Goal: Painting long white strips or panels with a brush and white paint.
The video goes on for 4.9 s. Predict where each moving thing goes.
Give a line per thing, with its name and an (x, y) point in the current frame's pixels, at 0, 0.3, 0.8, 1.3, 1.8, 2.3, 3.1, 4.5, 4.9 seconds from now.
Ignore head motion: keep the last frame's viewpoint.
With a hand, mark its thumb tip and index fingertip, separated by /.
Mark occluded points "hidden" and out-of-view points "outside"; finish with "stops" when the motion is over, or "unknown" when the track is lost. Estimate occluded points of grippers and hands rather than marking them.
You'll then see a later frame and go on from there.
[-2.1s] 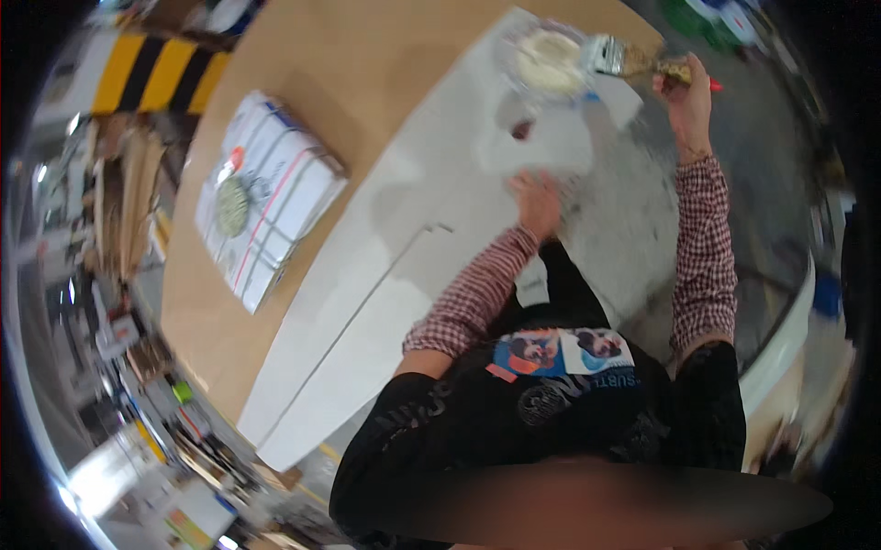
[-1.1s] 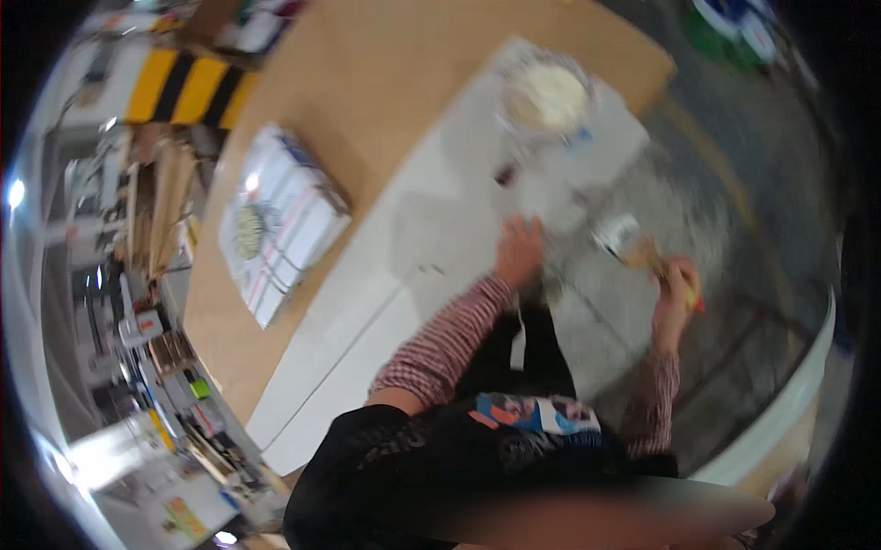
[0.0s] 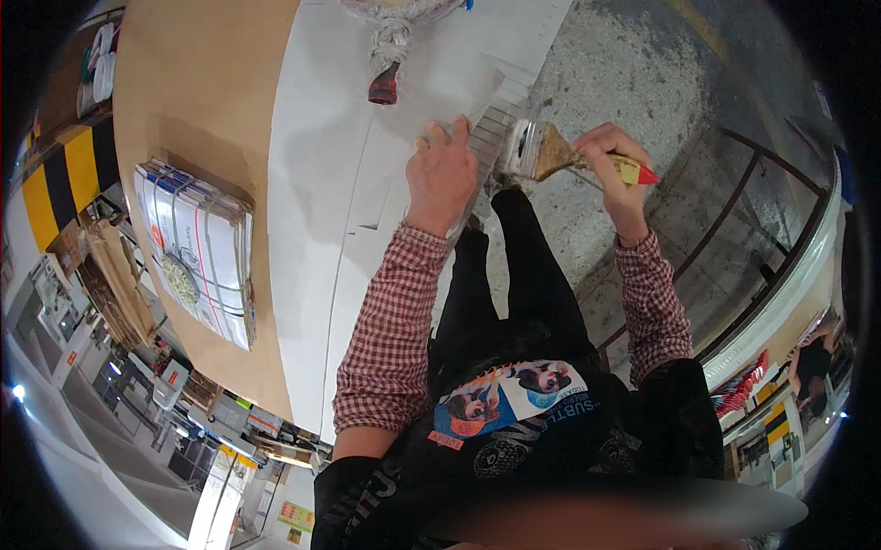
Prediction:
wide paintbrush with red-tipped yellow handle: (567, 155) (566, 161) (561, 157) (573, 124) (582, 111) (594, 99) (605, 145) (547, 191) (538, 236)
left hand: (459, 147)/(456, 116) (460, 148)/(457, 117) (460, 151)/(456, 118) (463, 154)/(458, 121) (469, 156)/(459, 123) (471, 157)/(459, 122) (490, 223)/(422, 181) (432, 244)/(414, 211) (451, 238)/(414, 205)
right hand: (583, 148)/(584, 159) (580, 152)/(580, 162) (580, 137)/(581, 148) (597, 111)/(598, 119) (604, 101)/(603, 109) (611, 86)/(606, 95) (637, 136)/(633, 144) (564, 191)/(566, 200) (557, 238)/(559, 246)

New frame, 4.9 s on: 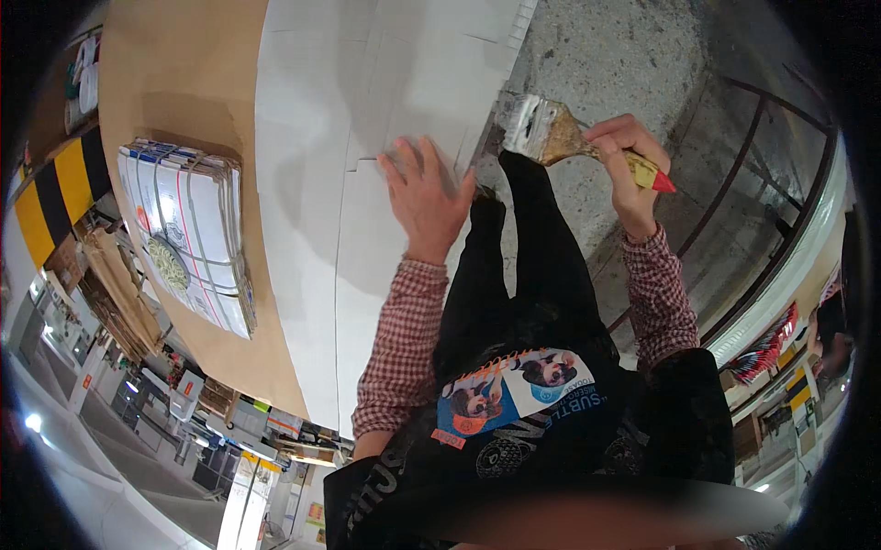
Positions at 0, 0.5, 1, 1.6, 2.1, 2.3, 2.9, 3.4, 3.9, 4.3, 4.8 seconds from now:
wide paintbrush with red-tipped yellow handle: (575, 140) (569, 138) (554, 143) (559, 189) (533, 166) (531, 193) (534, 229) (509, 213) (498, 253) (509, 265) (488, 258)
left hand: (469, 172)/(423, 137) (450, 211)/(408, 175) (427, 211)/(408, 179) (456, 221)/(407, 192) (415, 246)/(389, 209) (415, 247)/(390, 211) (440, 249)/(398, 225) (406, 269)/(381, 232) (414, 266)/(383, 230) (418, 273)/(369, 258) (395, 290)/(367, 258)
right hand: (598, 140)/(601, 150) (586, 141)/(588, 148) (568, 147)/(571, 151) (577, 193)/(578, 199) (549, 170)/(550, 174) (541, 193)/(545, 195) (548, 232)/(549, 237) (515, 215)/(519, 216) (511, 251)/(512, 254) (522, 266)/(521, 269) (493, 259)/(497, 260)

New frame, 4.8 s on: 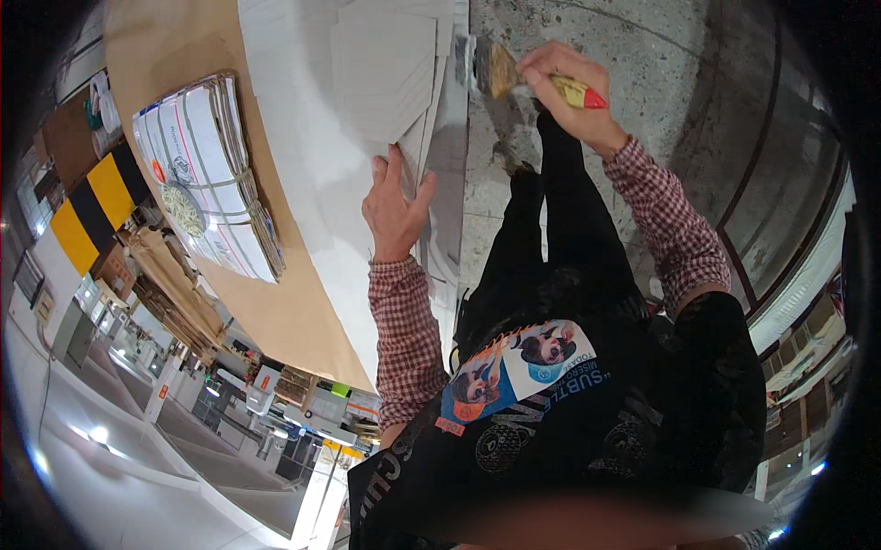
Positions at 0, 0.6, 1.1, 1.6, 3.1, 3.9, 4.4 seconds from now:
wide paintbrush with red-tipped yellow handle: (523, 76) (530, 136) (530, 117) (521, 139) (508, 190) (503, 231) (498, 238)
left hand: (429, 176)/(390, 145) (449, 162)/(396, 136) (438, 211)/(395, 181) (428, 210)/(393, 177) (438, 237)/(405, 206) (433, 259)/(394, 238) (427, 260)/(398, 233)
right hand: (529, 73)/(536, 77) (543, 134)/(546, 141) (536, 118)/(544, 121) (527, 139)/(533, 142) (514, 191)/(521, 192) (512, 234)/(515, 233) (501, 237)/(508, 237)

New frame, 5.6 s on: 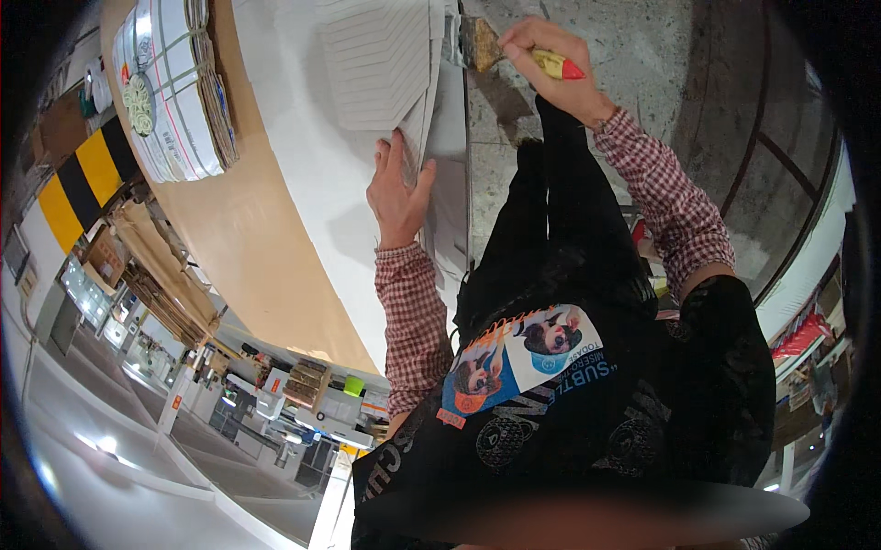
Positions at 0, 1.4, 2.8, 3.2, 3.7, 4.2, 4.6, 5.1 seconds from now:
wide paintbrush with red-tipped yellow handle: (504, 49) (505, 104) (507, 150) (515, 167) (617, 139) outside hidden hidden
left hand: (431, 164)/(393, 133) (435, 191)/(398, 158) (438, 215)/(400, 189) (446, 203)/(405, 177) (497, 171)/(434, 159) (469, 168)/(426, 170) (455, 132)/(412, 141) (416, 120)/(384, 136)
right hand: (513, 49)/(516, 51) (513, 105)/(515, 107) (512, 147)/(516, 149) (516, 167)/(521, 166) (642, 147)/(644, 134) unknown

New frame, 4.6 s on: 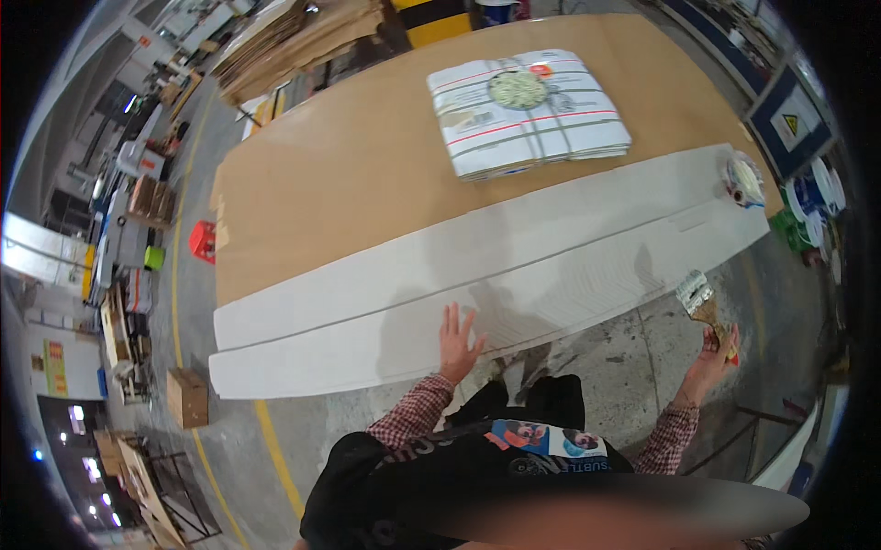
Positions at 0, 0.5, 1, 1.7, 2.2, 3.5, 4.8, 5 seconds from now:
wide paintbrush with red-tipped yellow handle: (709, 315) (770, 193) (741, 176) (748, 175) (763, 180) (669, 266) (439, 411) (447, 388)
left hand: (484, 334)/(473, 308) (494, 310)/(478, 289) (479, 342)/(458, 328) (490, 334)/(469, 322) (494, 332)/(473, 320) (427, 360)/(421, 319) (393, 350)/(398, 306) (387, 329)/(394, 289)
right hand: (732, 332)/(731, 319) (783, 194)/(781, 191) (743, 162)/(747, 163) (753, 159)/(756, 161) (755, 169)/(757, 167) (713, 296)/(694, 279) (454, 421)/(449, 417) (459, 401)/(456, 399)

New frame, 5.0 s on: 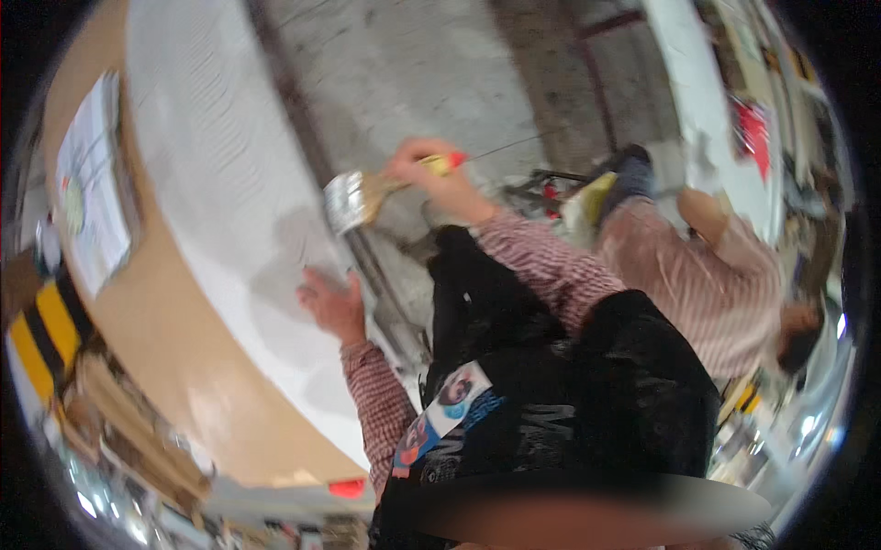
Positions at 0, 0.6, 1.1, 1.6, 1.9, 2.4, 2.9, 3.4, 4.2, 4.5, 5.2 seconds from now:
wide paintbrush with red-tipped yellow handle: (385, 186) (348, 162) (351, 150) (327, 148) (324, 148) (323, 157) (335, 174) (338, 170) (342, 170) (342, 164) (359, 193)
left hand: (355, 271)/(306, 270) (341, 276)/(294, 270) (331, 219)/(267, 230) (313, 236)/(275, 233) (313, 239)/(278, 231) (314, 239)/(278, 233) (315, 240)/(278, 232) (319, 231)/(276, 230) (339, 271)/(301, 264) (339, 271)/(301, 262) (367, 289)/(312, 293)
right hand: (401, 166)/(401, 171) (360, 144)/(362, 152) (364, 127)/(366, 137) (332, 129)/(335, 135) (326, 131)/(331, 137) (327, 143)/(333, 147) (330, 150)/(335, 156) (341, 149)/(348, 157) (347, 157)/(350, 161) (349, 157)/(353, 159) (363, 181)/(368, 185)

